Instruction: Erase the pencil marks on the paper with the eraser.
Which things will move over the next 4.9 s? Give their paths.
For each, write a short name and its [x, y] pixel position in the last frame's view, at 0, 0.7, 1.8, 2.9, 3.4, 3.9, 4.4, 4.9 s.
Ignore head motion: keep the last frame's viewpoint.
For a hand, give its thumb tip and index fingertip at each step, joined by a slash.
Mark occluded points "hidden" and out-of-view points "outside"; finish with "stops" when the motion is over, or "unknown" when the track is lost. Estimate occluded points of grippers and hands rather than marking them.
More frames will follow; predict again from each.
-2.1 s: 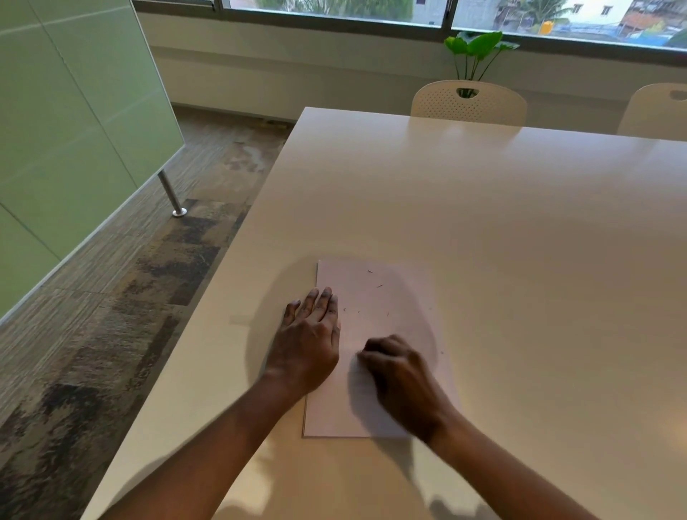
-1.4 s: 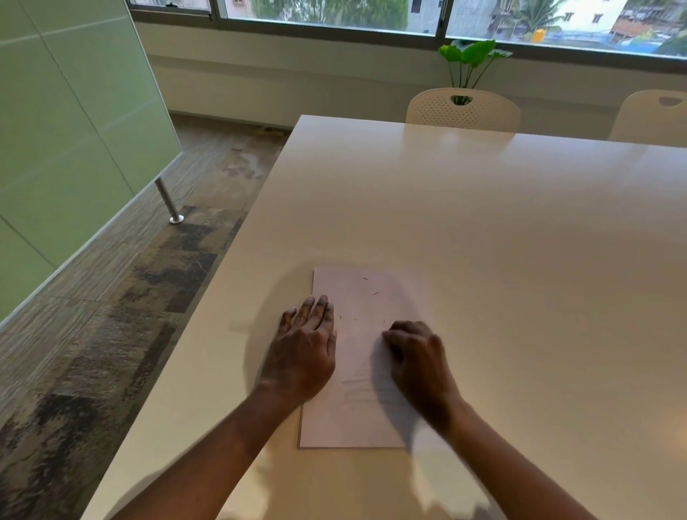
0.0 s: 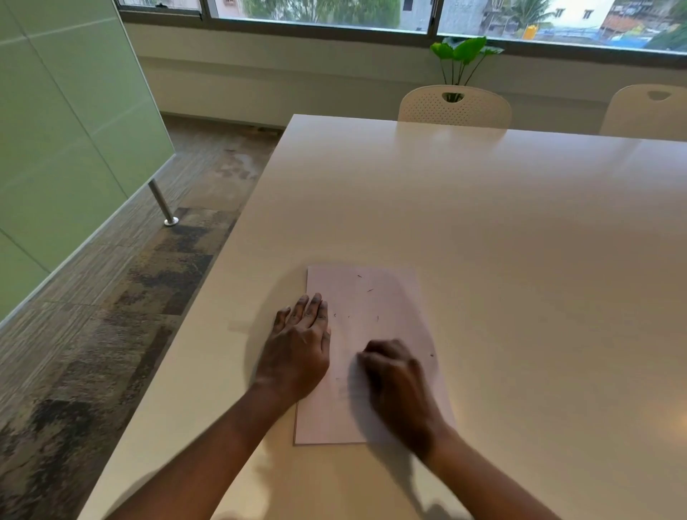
small worn eraser: [361, 358] [366, 350] [373, 350] [372, 360] [352, 387] [357, 380] [340, 398] [371, 373]
left hand: [325, 327]/[321, 298] [325, 325]/[321, 296] [325, 327]/[321, 297] [324, 327]/[320, 298] [332, 332]/[319, 290] [353, 422]/[323, 314] stops
right hand: [367, 369]/[354, 369] [370, 354]/[360, 348] [381, 360]/[370, 354] [378, 368]/[365, 364] [358, 386]/[344, 381] [359, 379]/[351, 374] [341, 409]/[333, 411] [380, 383]/[365, 378]

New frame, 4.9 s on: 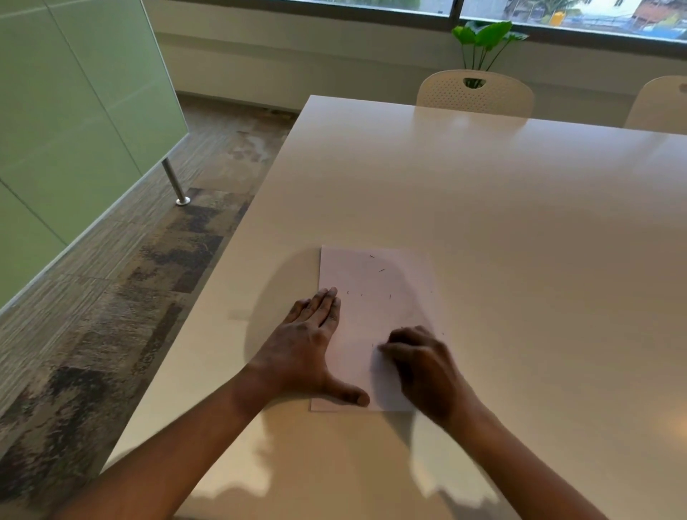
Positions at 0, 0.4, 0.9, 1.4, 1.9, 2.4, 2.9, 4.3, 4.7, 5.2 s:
small worn eraser: [382, 350] [400, 339] [401, 342] [384, 348] [372, 361] [365, 362] [384, 335] [397, 332] [419, 315] [403, 325]
left hand: [365, 396]/[336, 290] [363, 397]/[336, 290] [366, 393]/[339, 291] [387, 383]/[352, 311] [387, 402]/[354, 312] stops
right hand: [391, 360]/[376, 354] [409, 347]/[396, 338] [407, 351]/[395, 342] [389, 358]/[378, 348] [377, 371]/[367, 371] [370, 377]/[360, 371] [395, 350]/[379, 342] [407, 336]/[394, 330] [429, 323]/[417, 315] [406, 325]/[402, 315]

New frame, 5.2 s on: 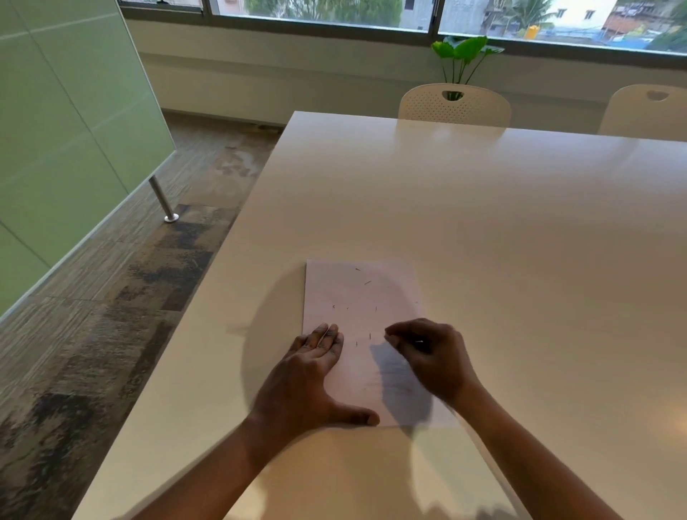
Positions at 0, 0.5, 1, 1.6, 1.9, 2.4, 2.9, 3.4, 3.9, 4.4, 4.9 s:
small worn eraser: [389, 337] [380, 352] [368, 378] [398, 343] [388, 356] [408, 342] [384, 372] [372, 400] [406, 362] [403, 372] [394, 398]
right hand: [391, 336]/[387, 327] [386, 354]/[376, 348] [376, 382]/[362, 383] [406, 345]/[391, 344] [397, 363]/[382, 363] [414, 351]/[401, 347] [391, 380]/[380, 384] [380, 410]/[369, 413] [413, 377]/[402, 373] [410, 381]/[398, 381] [402, 411]/[388, 407]

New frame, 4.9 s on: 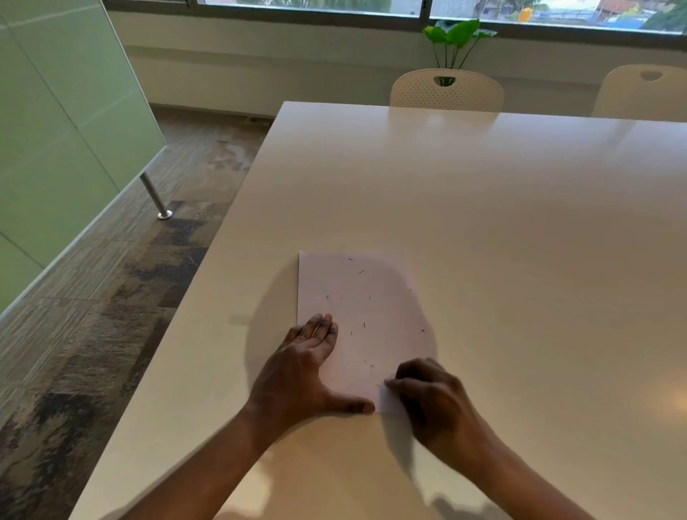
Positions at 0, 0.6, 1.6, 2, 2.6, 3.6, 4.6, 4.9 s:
small worn eraser: [389, 385] [411, 360] [399, 369] [397, 347] [411, 332] [384, 350] [394, 285] [385, 288]
right hand: [397, 398]/[383, 394] [411, 375]/[402, 367] [403, 381]/[392, 377] [407, 360]/[393, 355] [413, 342]/[406, 331] [385, 358]/[376, 355] [402, 286]/[390, 283] [394, 289]/[381, 285]

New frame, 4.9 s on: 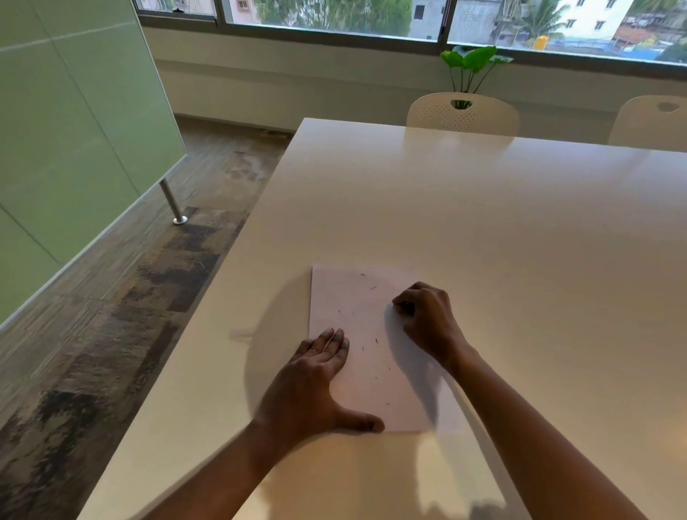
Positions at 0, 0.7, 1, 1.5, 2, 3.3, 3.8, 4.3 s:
small worn eraser: [397, 306] [381, 300] [399, 278] [415, 299] [404, 323] [415, 330] [414, 334] [462, 292]
right hand: [406, 307]/[394, 302] [393, 304]/[379, 299] [405, 281]/[397, 277] [417, 297]/[412, 294] [407, 322]/[396, 320] [421, 333]/[411, 320] [404, 338]/[406, 331] [464, 298]/[458, 288]

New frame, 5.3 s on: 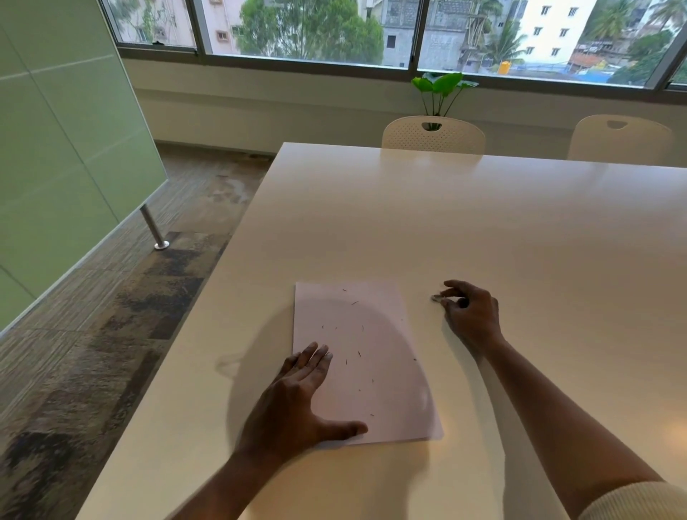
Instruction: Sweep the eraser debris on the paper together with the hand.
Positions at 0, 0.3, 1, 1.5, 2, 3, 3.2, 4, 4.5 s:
dark eraser crumbs: [357, 354] [357, 354] [357, 354] [357, 354] [357, 354] [355, 353] [348, 347] [343, 345] [338, 339]
left hand: [365, 424]/[328, 346] [361, 414]/[325, 341] [295, 323]/[291, 334] [301, 316]/[294, 300] [303, 323]/[302, 307] stops
right hand: [446, 302]/[444, 285] [450, 303]/[457, 285] [413, 336]/[414, 352] [383, 318]/[396, 293] [346, 311]/[359, 278] [330, 316]/[339, 280] [316, 356]/[309, 318] [356, 323]/[378, 297] [350, 349]/[382, 316]

